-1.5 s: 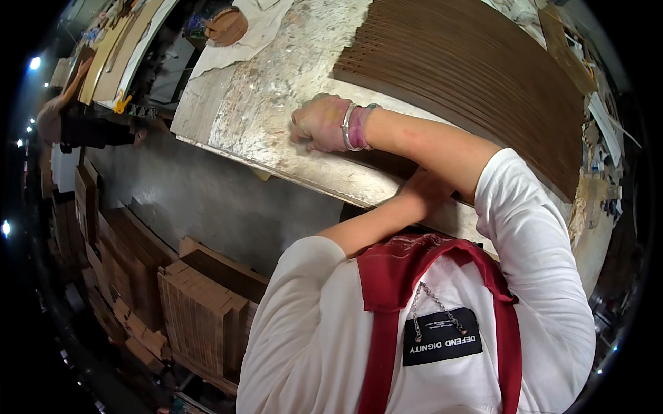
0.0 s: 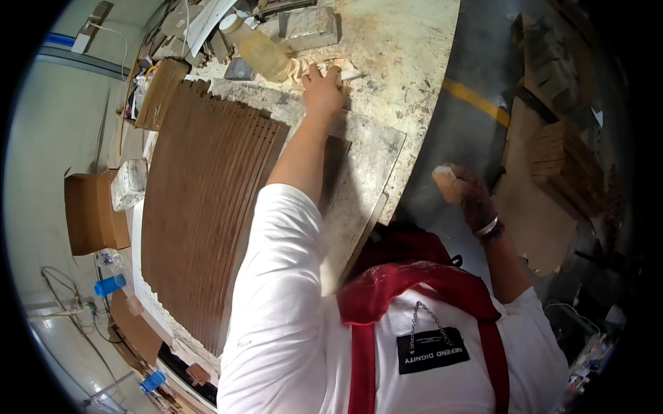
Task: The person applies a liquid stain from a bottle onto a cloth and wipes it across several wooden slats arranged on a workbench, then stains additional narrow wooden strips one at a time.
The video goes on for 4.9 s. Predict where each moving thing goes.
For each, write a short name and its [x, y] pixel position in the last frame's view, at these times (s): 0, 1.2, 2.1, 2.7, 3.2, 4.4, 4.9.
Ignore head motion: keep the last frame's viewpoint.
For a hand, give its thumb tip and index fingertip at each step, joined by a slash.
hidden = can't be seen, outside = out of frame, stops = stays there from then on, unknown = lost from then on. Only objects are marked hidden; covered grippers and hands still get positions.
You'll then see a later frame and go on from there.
small sanding block: [446, 183] [371, 150] [330, 166] [344, 103] [350, 95] [342, 97] [348, 100]
stained cream cloth: [321, 75] [312, 137] [313, 177] [249, 351] [245, 371] [236, 374] [241, 380]
brown wooden slat: [334, 171] [334, 171] [334, 171] [334, 171] [334, 171] [334, 171] [306, 270]
left hand: [345, 84]/[329, 65] [307, 144]/[304, 128] [311, 184]/[306, 170] [253, 351]/[242, 348] [252, 367]/[242, 366] [237, 371]/[228, 371] [293, 299]/[278, 289]
right hand: [459, 183]/[443, 170] [374, 144]/[357, 137] [340, 174]/[323, 164] [346, 100]/[338, 97] [360, 94]/[348, 85] [347, 90]/[338, 86] [357, 95]/[347, 89]

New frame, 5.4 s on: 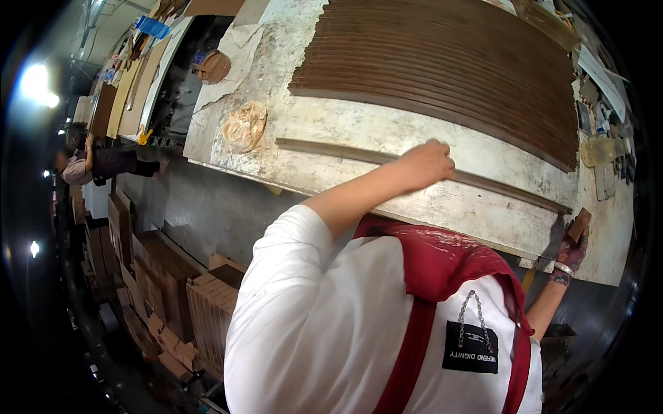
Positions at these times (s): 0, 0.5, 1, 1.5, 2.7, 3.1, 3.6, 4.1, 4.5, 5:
small sanding block: [579, 225] [569, 218] [561, 234] [414, 122] [493, 154] [495, 163] [494, 164] [488, 162] [482, 151] [539, 206]
stained cream cloth: [245, 126] [245, 126] [245, 126] [245, 126] [245, 126] [258, 126] [312, 151] [266, 138] [260, 120] [260, 120]
brown wooden slat: [435, 172] [457, 171] [451, 170] [422, 163] [423, 192] stops
brown wooden slat: hidden hidden hidden hidden hidden hidden hidden hidden [477, 125] [479, 138]
left hand: [449, 180]/[450, 168] [440, 180]/[452, 154] [436, 177]/[450, 152] [408, 172]/[413, 143] [394, 188]/[397, 160] [263, 126]/[253, 116] [297, 144]/[290, 135] [264, 135]/[261, 125] [380, 112]/[378, 74] [429, 137]/[440, 114]
right hand: [584, 232]/[581, 222] [574, 211]/[570, 211] [564, 226]/[564, 227] [421, 124]/[421, 107] [498, 150]/[497, 139] [497, 164]/[500, 154] [495, 163]/[499, 154] [491, 163]/[495, 154] [479, 154]/[486, 148] [541, 204]/[540, 199]

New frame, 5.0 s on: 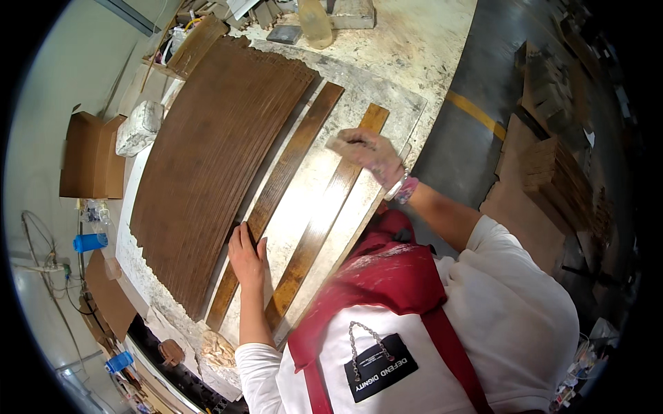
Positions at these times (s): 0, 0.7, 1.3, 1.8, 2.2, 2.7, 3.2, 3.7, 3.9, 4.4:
small sanding block: [342, 147] [381, 99] [323, 129] [234, 366] [222, 351] [245, 182] [287, 178] [286, 179] [273, 177] [277, 163]
brown wooden slat: [323, 219] [323, 219] [323, 219] [323, 219] [323, 219] [323, 219] [340, 231] [330, 221] [315, 214] [308, 212]
brown wooden slat: [271, 191] [323, 216] [304, 255] [285, 291] [288, 282] [300, 268] [294, 251] [296, 227] [289, 221] hidden
left hand: [261, 240]/[243, 225] [315, 264]/[296, 243] [322, 264]/[296, 245] [302, 272]/[280, 262] [308, 274]/[282, 265] [281, 265]/[275, 264] [309, 304]/[295, 289] [294, 312]/[286, 297] [270, 301]/[265, 293] [304, 255]/[277, 232]
right hand: [336, 149]/[338, 140] [379, 99]/[381, 91] [321, 135]/[323, 126] [239, 366]/[234, 362] [222, 345]/[218, 342] [253, 190]/[238, 176] [290, 182]/[284, 172] [281, 185]/[282, 172] [269, 184]/[270, 167] [276, 161]/[280, 148]

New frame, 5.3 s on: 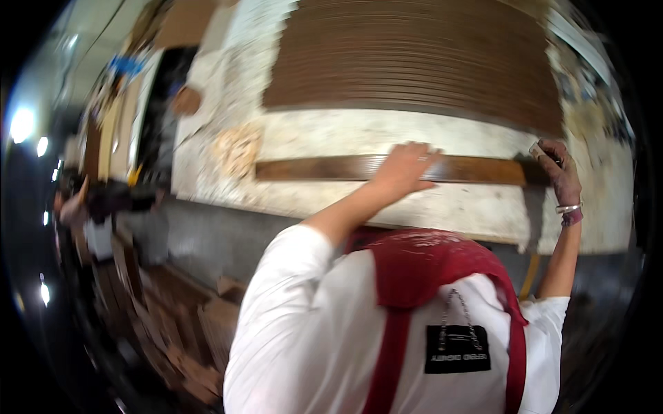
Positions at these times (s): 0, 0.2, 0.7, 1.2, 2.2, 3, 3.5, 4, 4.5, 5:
small sanding block: [539, 153] [394, 133] [245, 175] [437, 115] hidden hidden [560, 136] [579, 172] [559, 174] [563, 170]
stained cream cloth: [237, 149] [237, 149] [237, 149] [245, 156] [490, 106] [577, 170] stops
brown wooden slat: [399, 169] [404, 165] [376, 159] [413, 163] [413, 163] [413, 163] [413, 155] [404, 196] [415, 206] [415, 206]
brown wooden slat: hidden hidden hidden hidden hidden hidden hidden [467, 168] [426, 166] [421, 196]
left hand: [431, 190]/[437, 154] [416, 189]/[416, 147] [406, 175]/[404, 148] [244, 154]/[234, 144] [454, 91]/[480, 77] [545, 123]/[549, 113] [430, 180]/[432, 149] [427, 215]/[437, 197] [433, 182]/[441, 151] [427, 192]/[441, 189]
right hand: [538, 161]/[539, 152] [408, 133]/[405, 118] [251, 178]/[248, 173] [440, 116]/[440, 105] [438, 138]/[438, 128] [471, 131]/[468, 125] [567, 147]/[570, 137] [587, 184]/[583, 168] [570, 182]/[561, 166] [572, 184]/[569, 165]

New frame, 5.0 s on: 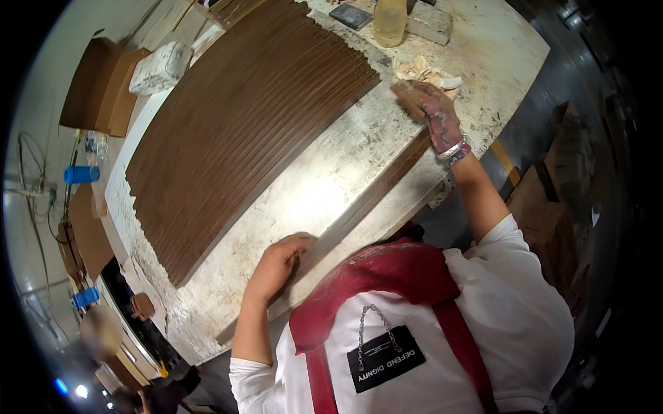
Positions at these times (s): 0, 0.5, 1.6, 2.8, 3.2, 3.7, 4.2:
small sanding block: [407, 99] [414, 96] [237, 202] [179, 302] [161, 298] [409, 98] [416, 103]
brown wooden slat: hidden [282, 177] [278, 201] [253, 229] [271, 210] [287, 195] [291, 191]
left hand: [302, 254]/[311, 240] [285, 211]/[272, 185] [253, 243]/[236, 226] [241, 230]/[229, 214] [268, 234]/[245, 214] [270, 232]/[256, 210] [268, 234]/[255, 212]
right hand: [426, 103]/[412, 85] [424, 91]/[412, 83] [255, 181]/[259, 166] [189, 295]/[187, 295] [171, 282]/[166, 273] [409, 91]/[418, 87] [414, 102]/[419, 91]

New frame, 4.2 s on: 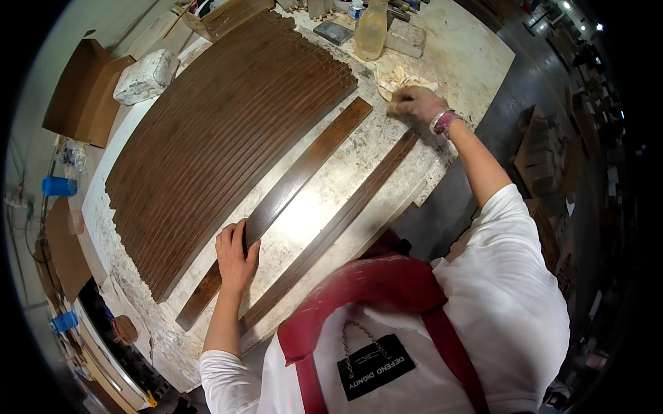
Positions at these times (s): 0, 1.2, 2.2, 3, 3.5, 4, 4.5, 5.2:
small sanding block: [397, 109] [284, 183] [426, 109] [420, 113] [420, 113] [420, 113] [420, 113] hidden
stained cream cloth: [402, 83] [178, 291] [167, 322] [309, 157] [420, 114] [415, 122] [389, 125] [393, 112]
brown wooden slat: [275, 204] [268, 214] [268, 214] [268, 214] [285, 224] [315, 229] stops
bunch of brown wooden slats: hidden hidden hidden hidden hidden [248, 181] [252, 173] [267, 192]
left hand: [257, 244]/[243, 222] [204, 312]/[191, 297] [175, 331]/[161, 321] [299, 185]/[291, 151] [278, 236]/[278, 219] [250, 202]/[231, 176] [234, 208]/[238, 185] [254, 228]/[247, 198]
right hand: [393, 109]/[396, 100] [283, 179]/[280, 171] [428, 101]/[425, 100] [315, 173]/[314, 118] [442, 110]/[428, 95] [438, 120]/[424, 106] [398, 110]/[387, 98] [408, 99]/[399, 87]

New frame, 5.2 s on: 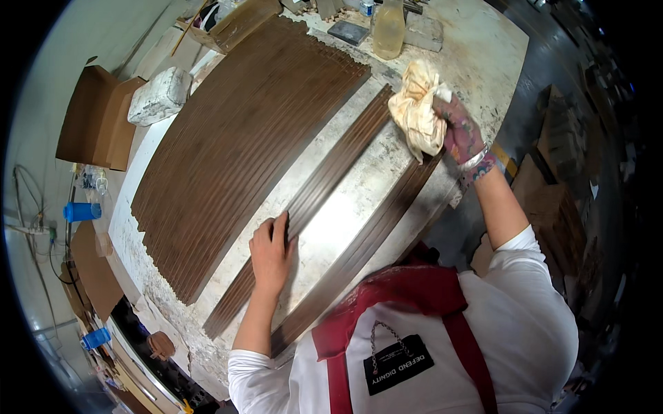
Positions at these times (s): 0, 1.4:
stained cream cloth: [418, 109] [379, 53]
bunch of brown wooden slats: [302, 205] [389, 139]
left hand: [292, 242]/[284, 213] [346, 26]/[363, 27]
right hand: [440, 101]/[427, 88] [408, 42]/[384, 39]

